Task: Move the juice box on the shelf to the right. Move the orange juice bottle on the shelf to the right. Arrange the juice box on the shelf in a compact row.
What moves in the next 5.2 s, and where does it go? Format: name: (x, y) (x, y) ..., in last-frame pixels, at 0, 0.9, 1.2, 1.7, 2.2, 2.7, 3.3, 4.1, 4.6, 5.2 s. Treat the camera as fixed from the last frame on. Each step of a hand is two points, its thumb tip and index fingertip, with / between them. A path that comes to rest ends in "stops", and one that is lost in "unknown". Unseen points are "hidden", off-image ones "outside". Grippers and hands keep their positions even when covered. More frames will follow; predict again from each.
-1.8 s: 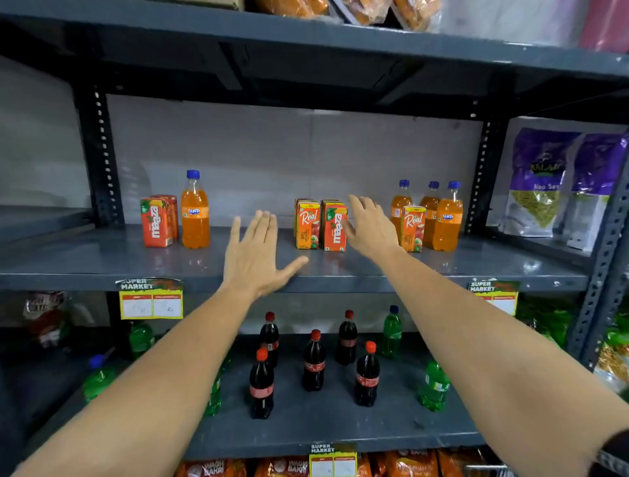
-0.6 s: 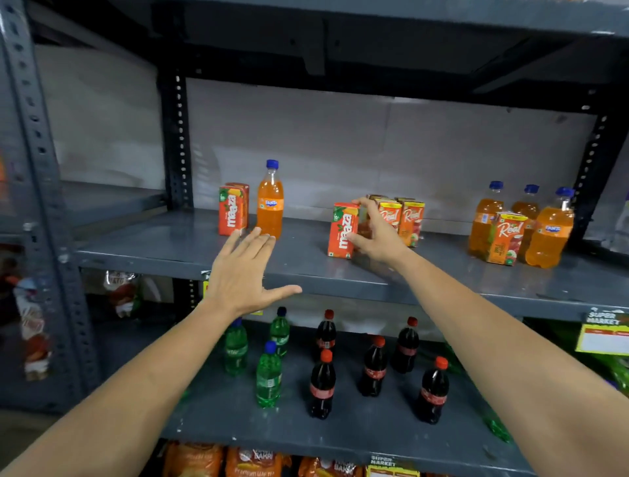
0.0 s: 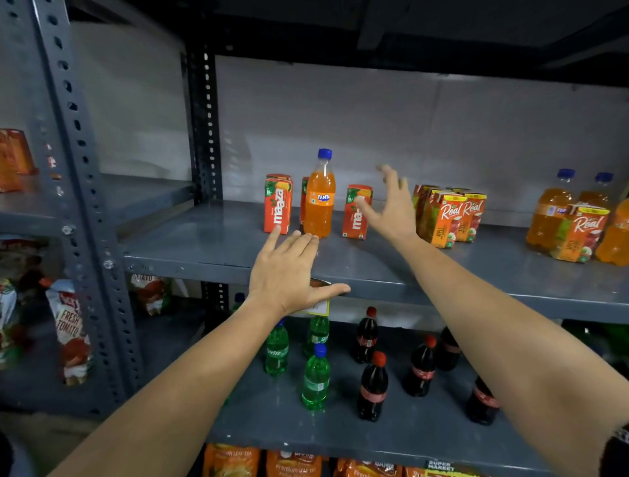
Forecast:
red Maaza juice box: (357, 211) (357, 211) (357, 211) (357, 211) (357, 211) (357, 211) (357, 211) (357, 211) (357, 211) (329, 211)
orange Fanta bottle: (320, 198) (384, 212) (522, 227) (545, 218) stops
orange Real juice box: (580, 233) (580, 233) (580, 233) (580, 233) (580, 233) (572, 240) (478, 223) stops
left hand: (346, 284)/(310, 242) (361, 284)/(316, 266) (481, 299)/(418, 281) (546, 287)/(474, 280) (550, 288)/(474, 278) (514, 297)/(440, 267) (476, 297)/(412, 264) (393, 291)/(338, 245) (281, 222)/(254, 200) (276, 215)/(268, 193)
right hand: (358, 198)/(375, 169) (378, 217)/(402, 226) (509, 228)/(543, 242) (539, 219)/(557, 225) (577, 222)/(604, 194) (562, 231)/(590, 209) (471, 217)/(494, 193) (436, 245)/(452, 225) (352, 214)/(377, 192) (324, 219)/(336, 201)

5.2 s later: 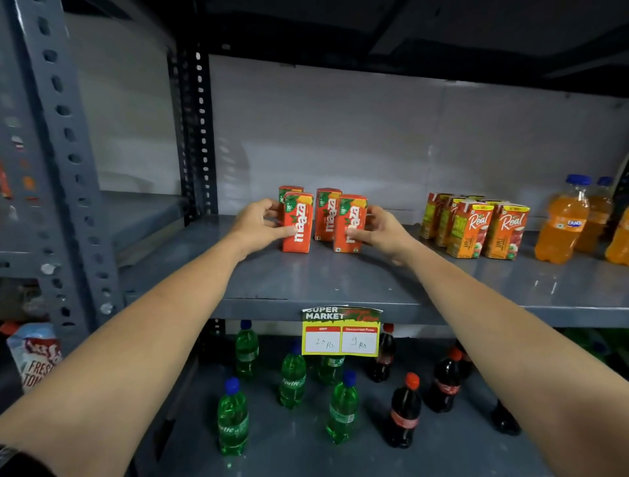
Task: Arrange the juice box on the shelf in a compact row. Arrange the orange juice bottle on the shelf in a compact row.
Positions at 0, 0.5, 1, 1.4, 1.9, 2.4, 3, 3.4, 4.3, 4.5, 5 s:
red Maaza juice box: (349, 224) (334, 223) stops
orange Real juice box: (506, 231) (506, 231) (506, 231) (506, 231) (506, 231) (506, 231) (511, 233) (517, 234) (550, 233) stops
orange Fanta bottle: (620, 239) (620, 239) (620, 239) (620, 239) (620, 239) (620, 239) (620, 239) (620, 239) (620, 239) (625, 225) (609, 222)
left hand: (296, 232)/(282, 208) (290, 230)/(279, 209) (292, 230)/(279, 209) (298, 229)/(266, 197) (380, 264)/(350, 211) (478, 246)/(438, 220) (466, 249)/(448, 230) (470, 249)/(450, 232) (591, 255)/(564, 235) (587, 255)/(548, 223) (591, 256)/(559, 225)
right hand: (347, 234)/(355, 213) (332, 230)/(341, 210) (331, 230)/(340, 209) (339, 218)/(365, 194) (456, 255)/(473, 230) (529, 245)/(541, 223) (512, 244)/(508, 228) (514, 246)/(512, 229) outside outside (628, 249)/outside

